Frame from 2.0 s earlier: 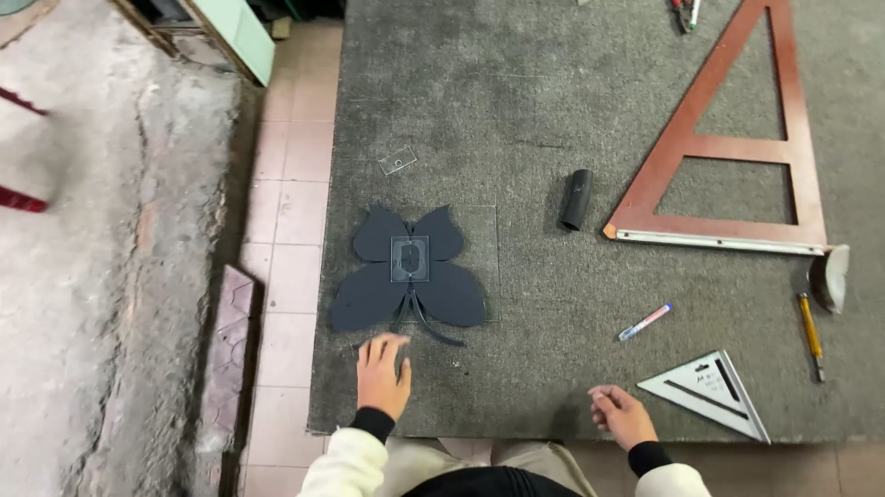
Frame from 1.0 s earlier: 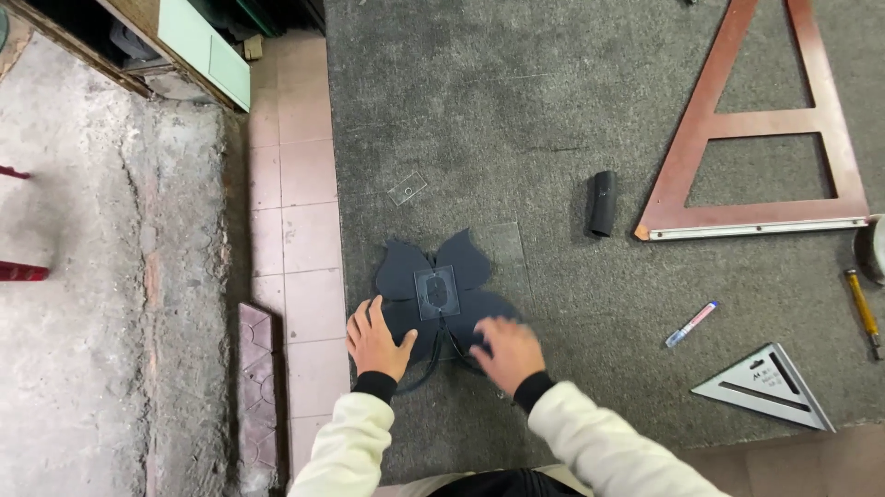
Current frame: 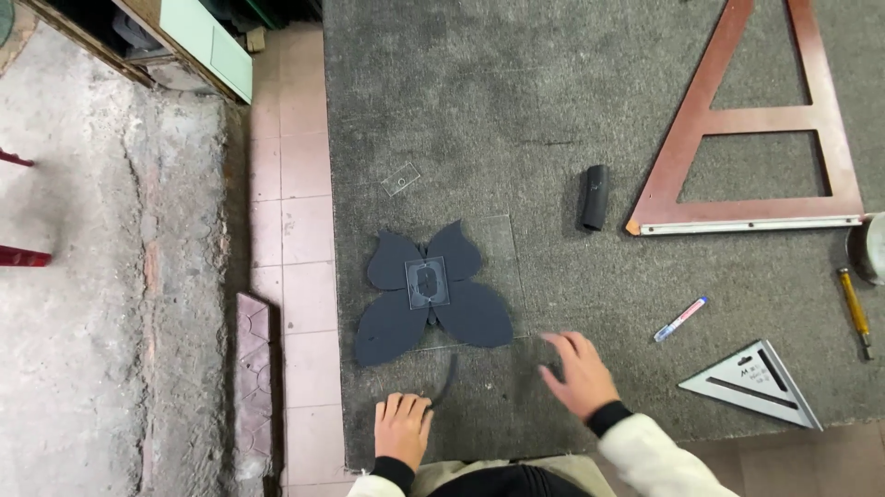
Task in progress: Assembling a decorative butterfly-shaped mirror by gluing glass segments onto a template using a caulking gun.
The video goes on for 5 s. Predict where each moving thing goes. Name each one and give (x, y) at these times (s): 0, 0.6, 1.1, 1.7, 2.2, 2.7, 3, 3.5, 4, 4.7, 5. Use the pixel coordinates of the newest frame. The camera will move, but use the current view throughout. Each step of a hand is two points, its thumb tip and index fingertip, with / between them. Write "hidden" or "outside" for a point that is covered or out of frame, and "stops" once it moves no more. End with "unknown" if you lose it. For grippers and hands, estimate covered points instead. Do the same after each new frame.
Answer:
small glass plate with a hole: (401, 178) (401, 178) (401, 178) (406, 183) (429, 303) (440, 323) (438, 319) (437, 316) (436, 316) (457, 328) (444, 321)
left hand: (430, 411)/(427, 404) (424, 347)/(394, 293) (425, 347)/(398, 295) (398, 203)/(387, 176) (426, 318)/(428, 295) (429, 337)/(428, 320) (427, 333)/(421, 313) (428, 334)/(421, 315) (429, 332)/(427, 319) (429, 323)/(421, 300) (442, 352)/(433, 328)
right hand: (542, 368)/(543, 337) (454, 346)/(458, 283) (458, 342)/(457, 286) (473, 348)/(487, 285) (479, 349)/(491, 304) (456, 339)/(457, 324) (453, 331)/(453, 318) (448, 334)/(449, 312) (448, 329)/(447, 316) (466, 330)/(465, 331) (454, 334)/(455, 335)

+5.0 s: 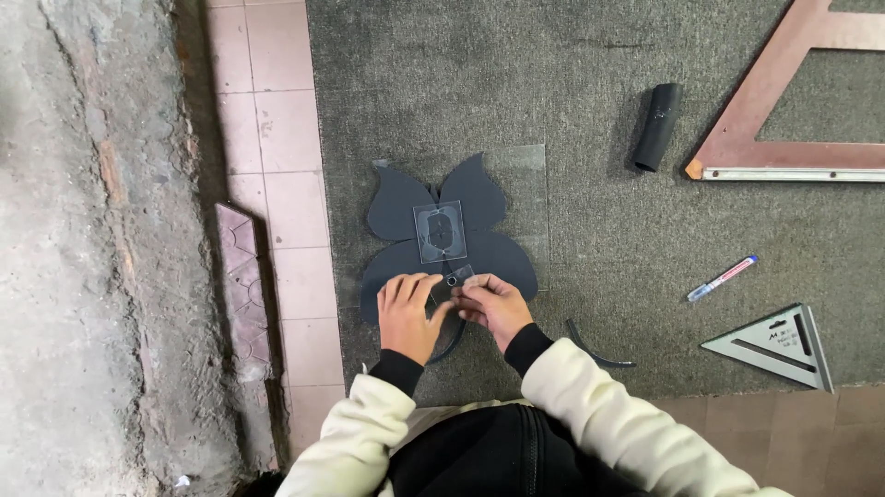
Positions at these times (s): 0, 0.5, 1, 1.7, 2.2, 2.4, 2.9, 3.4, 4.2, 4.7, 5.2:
butterfly-shaped mirror: (441, 246) (441, 246) (441, 246) (441, 244) (440, 242) (439, 242) (440, 243) (440, 246) (435, 248) (458, 371) (453, 282)
small glass plate with a hole: (455, 279) (445, 271) (445, 269) (444, 271) (444, 273) (444, 275) (441, 279) (490, 281) (611, 289) stops
left hand: (449, 305)/(440, 280) (437, 286)/(433, 271) (436, 285)/(429, 271) (435, 287)/(403, 233) (437, 293)/(407, 231) (437, 295)/(408, 235) (434, 302)/(421, 275) (431, 309)/(399, 249) (418, 316)/(395, 249) (367, 426)/(409, 324) (303, 243)/(358, 229)
right hand: (464, 288)/(464, 289) (462, 273)/(464, 292) (473, 289)/(485, 281) (457, 288)/(478, 234) (455, 291)/(454, 257) (454, 289)/(453, 266) (454, 286)/(450, 267) (492, 294)/(492, 270) (594, 297)/(629, 253) (539, 400)/(496, 377) (530, 270)/(519, 257)

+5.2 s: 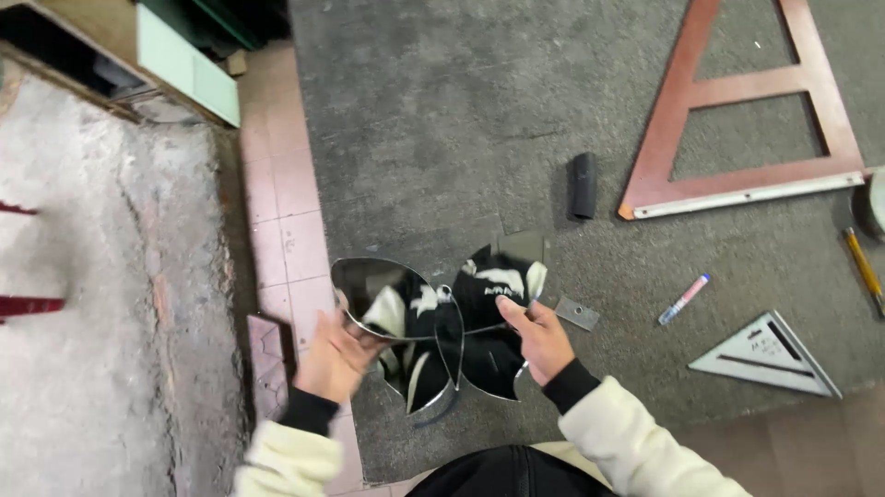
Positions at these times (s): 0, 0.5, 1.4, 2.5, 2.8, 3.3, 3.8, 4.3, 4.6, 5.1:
butterfly-shaped mirror: (445, 329) (426, 344) (447, 358) (399, 389) (398, 387) (413, 380) (426, 363) (421, 365) (406, 358) (406, 335)
small glass plate with a hole: (577, 313) (574, 307) (551, 242) (436, 332) (436, 342) (438, 335) (464, 275) (481, 279) (449, 323) (438, 334)
left hand: (319, 309)/(363, 296) (345, 333)/(357, 336) (362, 333)/(377, 343) (292, 388)/(331, 374) (301, 366)/(325, 383) (306, 372)/(348, 370) (320, 356)/(361, 358) (316, 366)/(362, 367) (337, 372)/(380, 376) (342, 349)/(390, 354)
right hand: (504, 305)/(495, 297) (579, 299)/(579, 289) (570, 245)/(573, 240) (450, 335)/(418, 336) (441, 339)/(425, 375) (448, 341)/(458, 355) (483, 281)/(469, 257) (495, 288)/(490, 278) (462, 331)/(455, 327) (451, 341)/(443, 338)

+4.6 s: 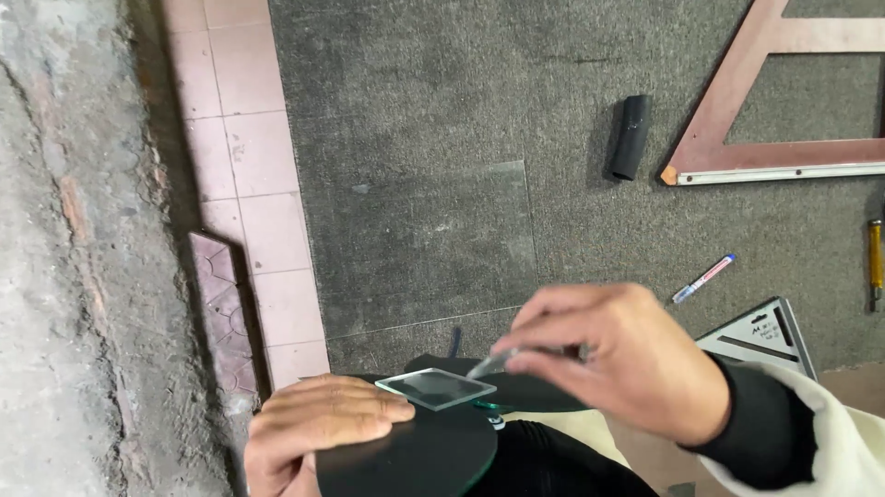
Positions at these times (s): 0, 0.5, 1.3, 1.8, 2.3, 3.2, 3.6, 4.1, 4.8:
butterfly-shaped mirror: (436, 417) (427, 367) (446, 285) (438, 268) (438, 266) (440, 268) (437, 267) stops
small glass plate with a hole: (495, 363) (464, 357) hidden hidden hidden hidden hidden hidden hidden
curved mirror strip: (455, 344) (455, 344) (455, 344) (455, 344) (455, 344) (455, 344) (455, 344) (437, 380) (475, 270)
left hand: (334, 445)/(391, 426) (337, 393)/(399, 382) (357, 266)/(368, 263) (360, 253)/(368, 248) (358, 255)/(357, 256) (367, 258)/(366, 251) (366, 259)/(366, 252) (354, 291)/(349, 272) (354, 280)/(360, 265)
right hand: (505, 366)/(493, 354) (477, 359)/(464, 350) (466, 250)/(452, 244) (449, 226)/(435, 225) (449, 217)/(439, 219) (445, 221)/(436, 215) (442, 224)/(431, 212) (448, 357)/(434, 350) (473, 262)/(465, 259)

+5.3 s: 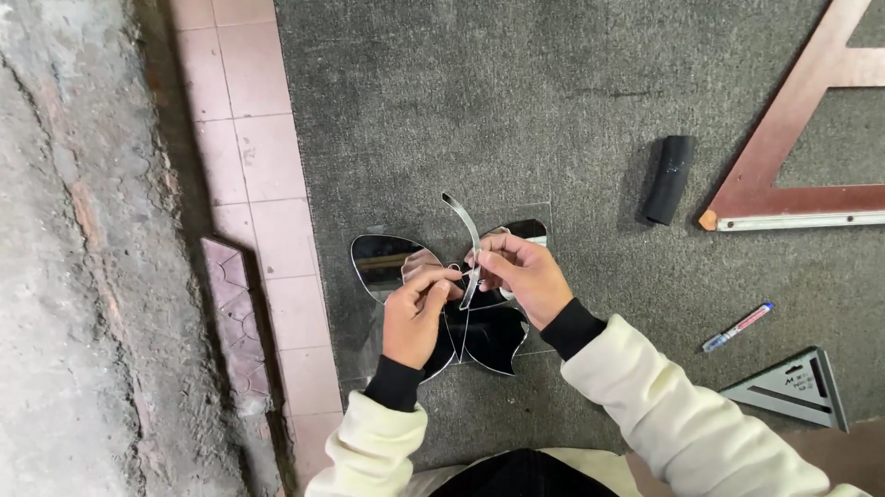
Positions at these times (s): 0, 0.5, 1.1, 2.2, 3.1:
curved mirror strip: (474, 242) (469, 234) (435, 208) (414, 224) (416, 227)
left hand: (445, 284)/(461, 276) (459, 293)/(465, 281) (410, 277)/(405, 263) (392, 215)/(394, 214) (376, 226)/(382, 212)
right hand: (478, 254)/(476, 254) (477, 249)/(473, 248) (449, 212)/(444, 211) (441, 247)/(432, 230) (469, 242)/(460, 228)

